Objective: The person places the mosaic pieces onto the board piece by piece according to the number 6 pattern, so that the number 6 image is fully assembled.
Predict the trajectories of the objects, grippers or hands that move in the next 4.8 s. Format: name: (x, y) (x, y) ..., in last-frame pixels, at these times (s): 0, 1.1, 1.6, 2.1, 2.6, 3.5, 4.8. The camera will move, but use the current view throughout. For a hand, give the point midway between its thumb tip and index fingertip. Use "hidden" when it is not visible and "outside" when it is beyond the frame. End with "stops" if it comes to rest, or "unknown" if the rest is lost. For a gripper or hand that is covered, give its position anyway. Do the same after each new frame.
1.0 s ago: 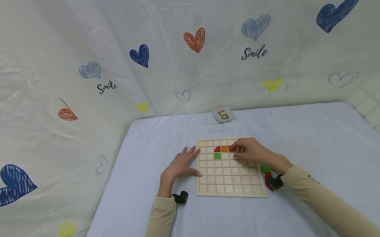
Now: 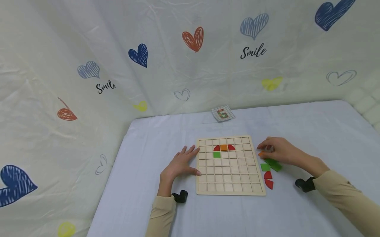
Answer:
orange square tile: (263, 155) (264, 154) (262, 152) (259, 151) (250, 151) (235, 155) (218, 162)
right hand: (264, 154) (267, 155) (268, 151) (266, 151) (258, 152) (242, 156) (224, 163)

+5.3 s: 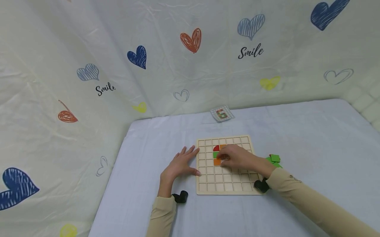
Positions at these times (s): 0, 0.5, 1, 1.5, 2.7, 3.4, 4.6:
green square tile: (264, 168) (264, 168) (264, 168) (264, 168) (261, 161) (257, 159) (239, 159)
right hand: (224, 163) (237, 159) (251, 157) (263, 162) (264, 161) (262, 158) (246, 159)

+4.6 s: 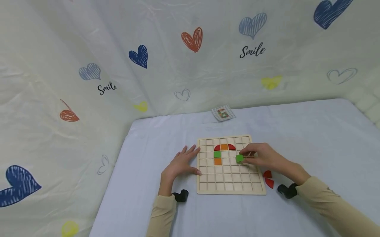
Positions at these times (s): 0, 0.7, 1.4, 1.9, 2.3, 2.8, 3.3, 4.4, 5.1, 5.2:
green square tile: (240, 159) (231, 158) (226, 161) stops
green square tile: hidden (277, 158) (277, 158) (277, 158) (277, 158) (277, 158) (277, 158) (285, 158) hidden hidden
right hand: (246, 159) (237, 159) (232, 161) (233, 163) (240, 160) (255, 161) (268, 161) (281, 161) (275, 157) (273, 156)

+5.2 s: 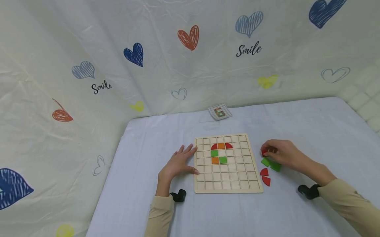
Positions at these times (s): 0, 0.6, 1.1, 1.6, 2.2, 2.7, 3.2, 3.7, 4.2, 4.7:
red quarter-circle tile: (264, 152) (246, 154) (237, 157) (231, 158) stops
right hand: (269, 154) (251, 154) (240, 155) (234, 157) (232, 158) (235, 157) (256, 158) (268, 161) (269, 164) (267, 159)

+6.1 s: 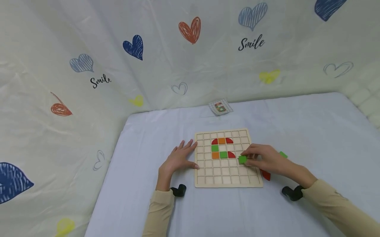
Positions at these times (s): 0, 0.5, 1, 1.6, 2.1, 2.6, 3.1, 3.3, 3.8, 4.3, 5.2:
green square tile: (242, 160) (236, 161) (232, 162) stops
red quarter-circle tile: (264, 168) (264, 168) (264, 168) (264, 168) (264, 168) (264, 168) (264, 166) (264, 164) (263, 160) (253, 162) (236, 169)
right hand: (249, 161) (240, 163) (238, 164) (244, 162) (260, 164) (267, 169) (268, 169) (269, 167) (266, 164) (257, 164) (242, 170)

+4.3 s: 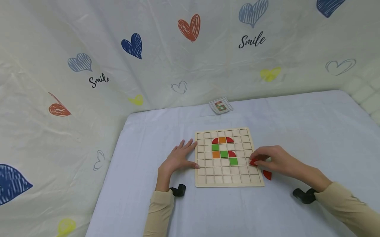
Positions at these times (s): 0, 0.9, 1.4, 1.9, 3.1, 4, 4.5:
red quarter-circle tile: (254, 161) (237, 168) stops
green square tile: (276, 161) (276, 161) (276, 161) (276, 161) (276, 161) (275, 159) (265, 159)
right hand: (258, 164) (242, 169) (239, 170) (247, 168) (275, 167) (279, 162) (272, 160)

